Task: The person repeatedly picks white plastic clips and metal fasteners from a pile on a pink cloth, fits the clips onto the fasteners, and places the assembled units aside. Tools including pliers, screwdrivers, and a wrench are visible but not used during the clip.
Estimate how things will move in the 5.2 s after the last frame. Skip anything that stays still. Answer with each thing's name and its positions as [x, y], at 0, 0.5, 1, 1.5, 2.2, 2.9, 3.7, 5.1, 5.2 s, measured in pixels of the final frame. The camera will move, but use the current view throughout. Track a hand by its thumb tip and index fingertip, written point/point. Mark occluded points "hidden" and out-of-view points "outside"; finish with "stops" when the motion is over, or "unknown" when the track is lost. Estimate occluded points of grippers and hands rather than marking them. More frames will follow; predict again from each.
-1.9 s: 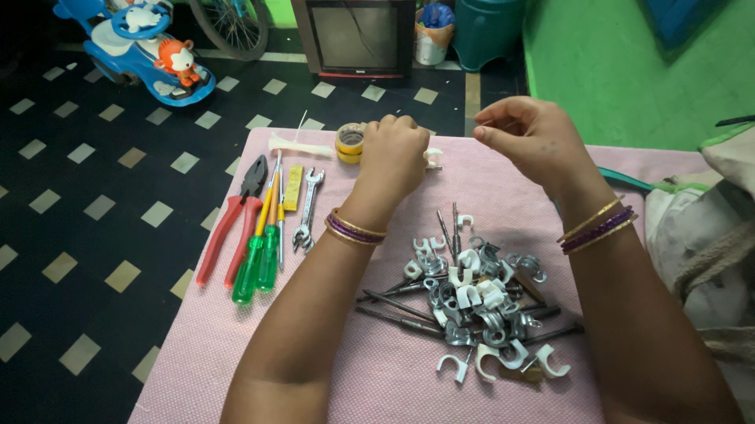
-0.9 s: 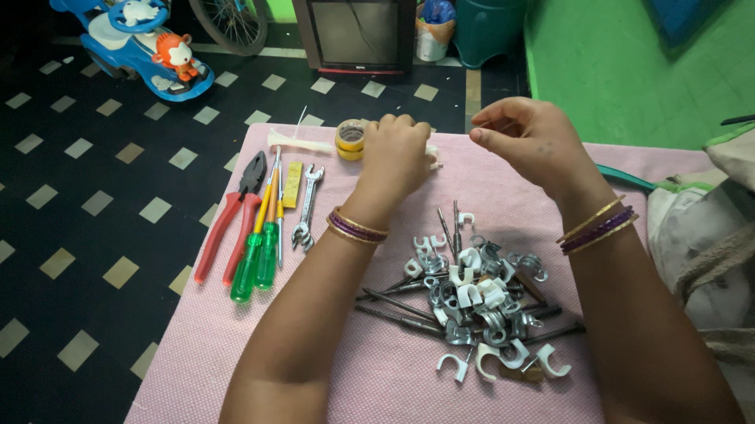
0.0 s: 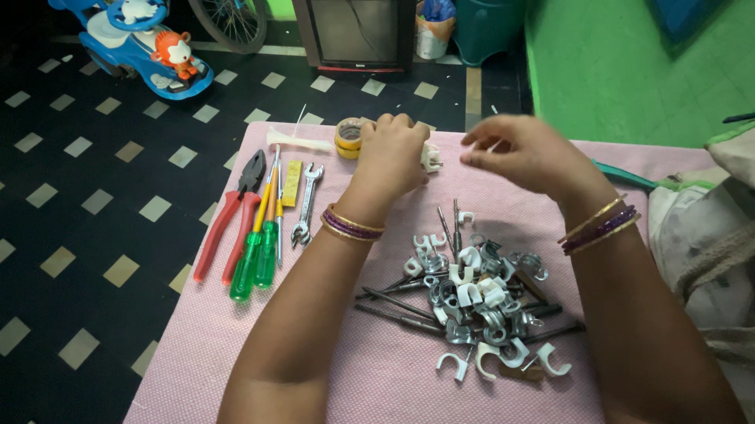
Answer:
white plastic cable clip: [470, 256] hidden hidden hidden [460, 131] [413, 148] hidden hidden hidden
left hand: [426, 181]/[426, 137] [439, 171]/[432, 140] [445, 172]/[437, 138] [445, 170]/[437, 138] [467, 148]/[461, 122] [414, 165]/[414, 138] [446, 150]/[443, 123] [433, 260]/[432, 247] [434, 260]/[431, 241]
right hand: [462, 161]/[466, 146] [475, 255]/[449, 234] [468, 256]/[442, 241] [456, 239]/[443, 227] [471, 127]/[469, 122] [459, 144]/[466, 137] [451, 171]/[455, 156] [447, 272]/[445, 257] [455, 261]/[451, 249]

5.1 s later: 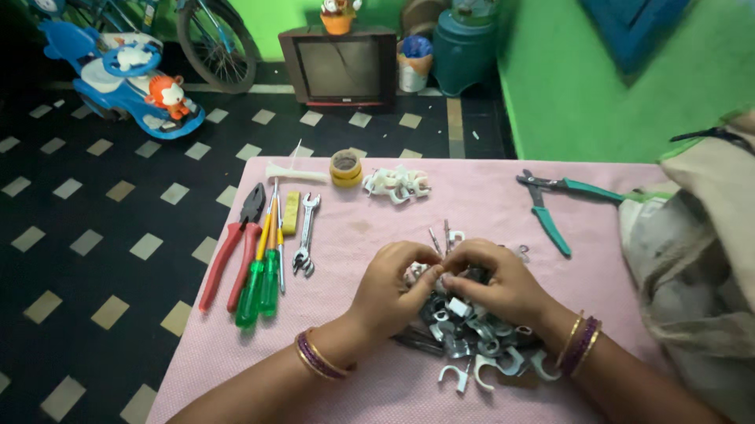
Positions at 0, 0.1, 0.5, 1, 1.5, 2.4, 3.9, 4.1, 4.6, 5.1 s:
white plastic cable clip: [441, 280] [443, 276] [449, 266] [458, 230] [416, 175] hidden hidden hidden hidden hidden
right hand: [449, 284]/[446, 271] [456, 274]/[451, 263] [462, 263]/[458, 251] [469, 240]/[471, 223] [414, 165]/[420, 160] [477, 245]/[480, 238] [488, 227]/[482, 214] [502, 217]/[507, 194] [499, 230]/[498, 220] [503, 230]/[507, 224]

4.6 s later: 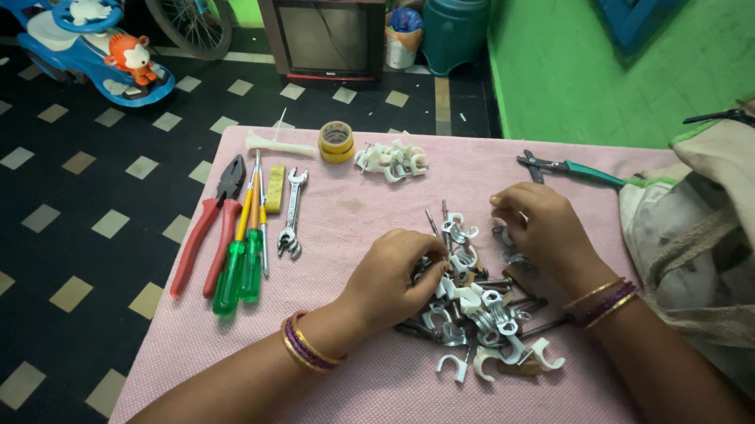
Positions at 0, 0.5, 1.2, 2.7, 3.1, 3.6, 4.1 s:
white plastic cable clip: [502, 202] [499, 205] [483, 200] [464, 197] [409, 149] [376, 148] hidden
left hand: [444, 268]/[441, 257] [444, 267]/[441, 258] [442, 266]/[441, 254] [439, 260]/[433, 248] [434, 265]/[435, 255] [428, 265]/[426, 253] [421, 253]/[425, 239]
right hand: [498, 213]/[496, 203] [501, 213]/[506, 206] [485, 213]/[491, 204] [477, 210]/[476, 202] [413, 153]/[423, 146] [378, 136]/[389, 136] [435, 198]/[448, 197]

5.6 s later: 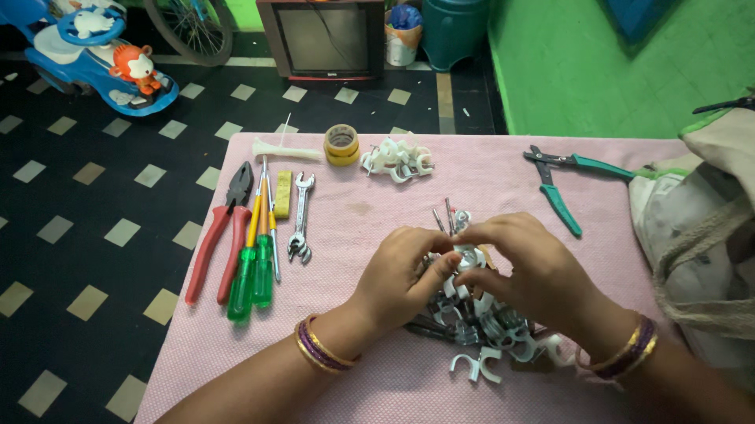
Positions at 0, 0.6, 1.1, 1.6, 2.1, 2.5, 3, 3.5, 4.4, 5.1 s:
white plastic cable clip: [465, 253] [457, 248] [460, 263] [471, 217] [392, 146] [385, 150] [381, 153] [389, 150] stops
left hand: [456, 261]/[452, 248] [451, 254]/[448, 241] [450, 266]/[457, 248] [446, 249]/[444, 242] [443, 256]/[445, 247] [441, 256]/[442, 245] [439, 256]/[440, 246] [437, 256]/[440, 245] [439, 251]/[442, 236] [439, 247]/[441, 238]
right hand: [460, 286]/[464, 238] [484, 257]/[474, 242] [486, 284]/[478, 270] [493, 223]/[492, 212] [397, 134]/[402, 128] [377, 136]/[381, 130] [376, 140]/[383, 133] [379, 145]/[387, 130] [464, 298]/[445, 287] [460, 296]/[433, 280]

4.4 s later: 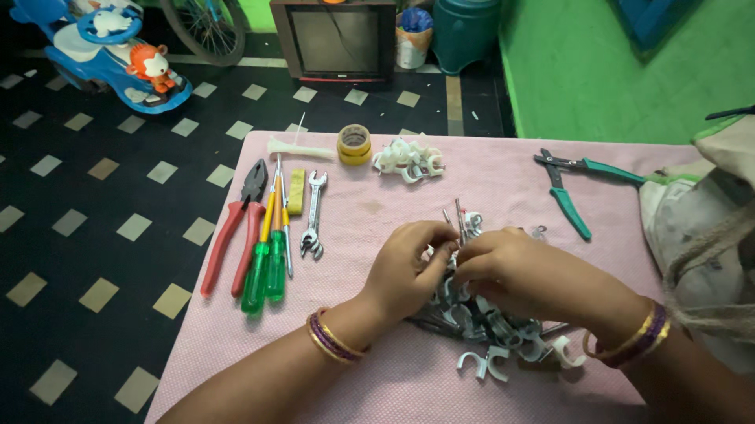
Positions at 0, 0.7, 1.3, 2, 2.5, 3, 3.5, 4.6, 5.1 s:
white plastic cable clip: hidden hidden hidden hidden [481, 263] [482, 258] [477, 251] [474, 244] [473, 235]
right hand: [473, 296]/[454, 285] [468, 294]/[442, 278] [478, 304]/[440, 283] [469, 307]/[458, 298] [490, 253]/[485, 239] [485, 246]/[481, 234] [485, 245]/[481, 230] [486, 248]/[484, 225] [489, 244]/[488, 223]

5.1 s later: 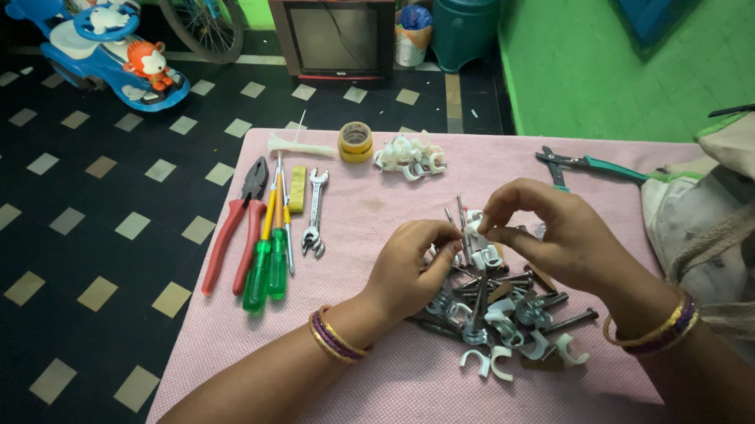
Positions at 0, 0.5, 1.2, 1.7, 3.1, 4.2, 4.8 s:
white plastic cable clip: [475, 232] [450, 162] [428, 145] stops
white plastic cable clip: hidden hidden hidden hidden [481, 240] [475, 247] [496, 218]
left hand: [456, 251]/[456, 238] [454, 257]/[455, 242] [455, 257]/[457, 247] [445, 245]/[449, 235] [468, 260]/[465, 251] [461, 256]/[457, 244] [458, 250]/[455, 222]
right hand: [491, 241]/[491, 221] [456, 159]/[456, 145] [438, 142]/[430, 126] [473, 246]/[468, 233] [498, 238]/[490, 231] [479, 261]/[478, 242] [501, 228]/[505, 215]

